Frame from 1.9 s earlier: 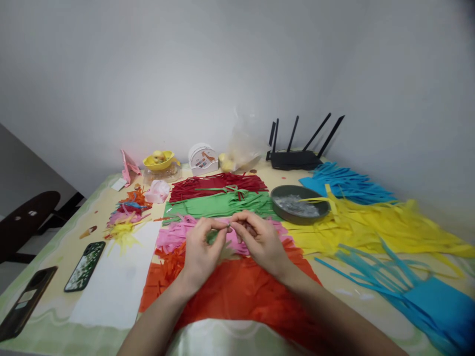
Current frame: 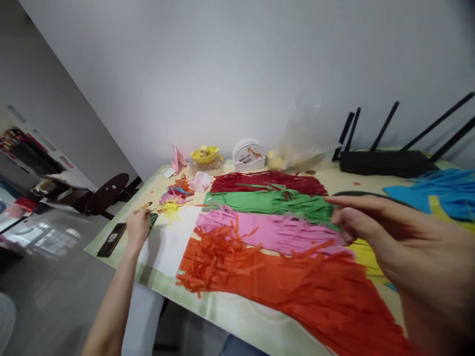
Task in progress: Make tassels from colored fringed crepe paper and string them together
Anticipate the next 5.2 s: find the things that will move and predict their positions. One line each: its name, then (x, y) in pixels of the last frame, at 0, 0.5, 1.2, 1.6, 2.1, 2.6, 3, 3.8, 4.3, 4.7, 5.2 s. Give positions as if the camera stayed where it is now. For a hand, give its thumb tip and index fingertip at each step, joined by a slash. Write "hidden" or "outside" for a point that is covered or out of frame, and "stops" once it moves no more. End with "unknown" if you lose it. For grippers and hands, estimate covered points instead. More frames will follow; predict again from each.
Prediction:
green crepe paper tassel: (151, 219) (160, 214) (165, 212) stops
orange fringed crepe paper sheet: hidden hidden (267, 273) (228, 223) (167, 236) (143, 195) (260, 249) (273, 232) (273, 228) (278, 227) (273, 221)
left hand: (152, 214)/(156, 211) (184, 208)/(187, 205) (254, 279)/(258, 279) (219, 224)/(219, 225) (158, 240)/(155, 235) (143, 206)/(143, 201) (240, 239)/(248, 240) (237, 221)/(251, 223) (248, 230)/(252, 213) (245, 219)/(233, 214) (237, 208)/(225, 208)
right hand: (339, 210)/(326, 201) (285, 239)/(280, 235) (283, 278)/(278, 281) (246, 295)/(244, 277) (245, 310)/(239, 280) (249, 306)/(245, 282) (264, 255)/(253, 226) (315, 231)/(287, 222) (303, 238)/(287, 229) (313, 221)/(296, 211) (301, 211)/(290, 203)

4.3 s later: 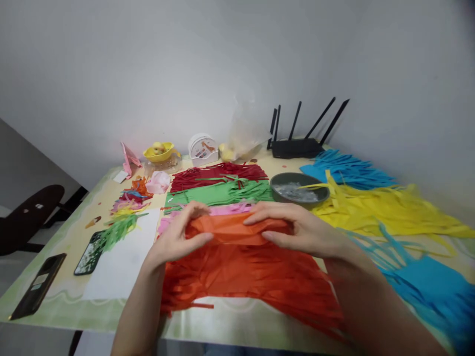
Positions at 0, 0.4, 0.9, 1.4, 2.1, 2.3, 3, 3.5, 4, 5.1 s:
orange fringed crepe paper sheet: (233, 229) (238, 226) (232, 222) (227, 229) (227, 226) (227, 225) (226, 221) (227, 232) (224, 239) (224, 227)
left hand: (211, 237)/(212, 216) (206, 225)/(193, 222) (196, 216)/(184, 218) (205, 217)/(211, 212) (199, 213)/(200, 212) (192, 221)/(202, 217) (185, 228)/(201, 239) (193, 238)/(214, 246) (205, 262)/(218, 232) (206, 237)/(202, 217)
right hand: (260, 234)/(245, 226) (266, 214)/(251, 206) (255, 206)/(244, 199) (246, 217)/(234, 196) (248, 211)/(241, 204) (258, 214)/(248, 209) (256, 215)/(253, 224) (237, 228)/(228, 218) (240, 234)/(250, 238) (255, 223)/(255, 228)

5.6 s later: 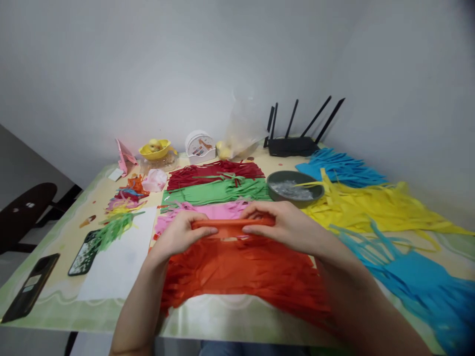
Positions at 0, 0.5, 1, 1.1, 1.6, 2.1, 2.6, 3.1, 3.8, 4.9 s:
orange fringed crepe paper sheet: (229, 227) (227, 225) (226, 219) (227, 219) (225, 216) (222, 215) (226, 214) (225, 212) (226, 212) (227, 232)
left hand: (216, 230)/(206, 238) (213, 227)/(203, 238) (212, 226)/(200, 231) (212, 226)/(200, 230) (189, 228)/(202, 228) (190, 224)/(195, 227) (207, 217)/(206, 213) (200, 217)/(207, 220) (207, 217)/(209, 216) (221, 232)/(225, 236)
right hand: (245, 224)/(246, 225) (245, 218)/(248, 221) (244, 213)/(251, 220) (244, 212)/(252, 220) (252, 212)/(246, 218) (257, 214)/(244, 222) (247, 214)/(242, 211) (253, 212)/(243, 217) (247, 209)/(245, 209) (246, 232)/(235, 240)

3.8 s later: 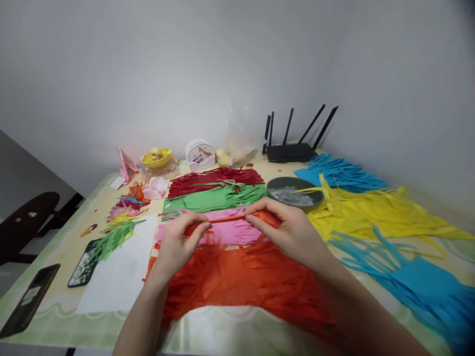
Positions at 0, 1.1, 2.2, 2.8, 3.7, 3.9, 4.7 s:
orange fringed crepe paper sheet: (226, 220) (228, 240) (210, 218) (197, 228) (210, 236) (211, 236) (219, 227)
left hand: (208, 225)/(209, 224) (222, 240)/(226, 245) (208, 216)/(213, 211) (189, 204)/(192, 202) (218, 223)/(219, 224) (220, 224)/(220, 226) (217, 227)/(221, 226)
right hand: (247, 217)/(245, 217) (246, 240)/(235, 248) (212, 221)/(207, 218) (270, 182)/(272, 179) (224, 226)/(224, 225) stops

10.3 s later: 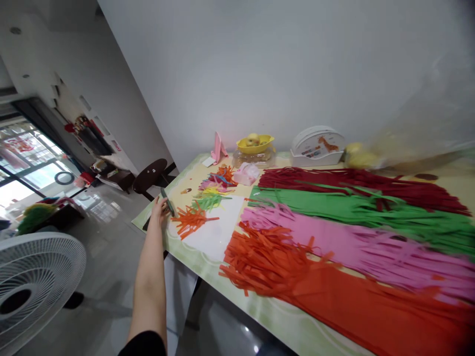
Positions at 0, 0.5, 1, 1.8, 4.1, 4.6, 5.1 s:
smartphone in green patterned case: (168, 202) (214, 214) (337, 274) (363, 295) hidden hidden (241, 253)
left hand: (170, 197)/(169, 197) (194, 206)/(216, 196) (293, 241)/(359, 253) (312, 255)/(376, 265) unknown

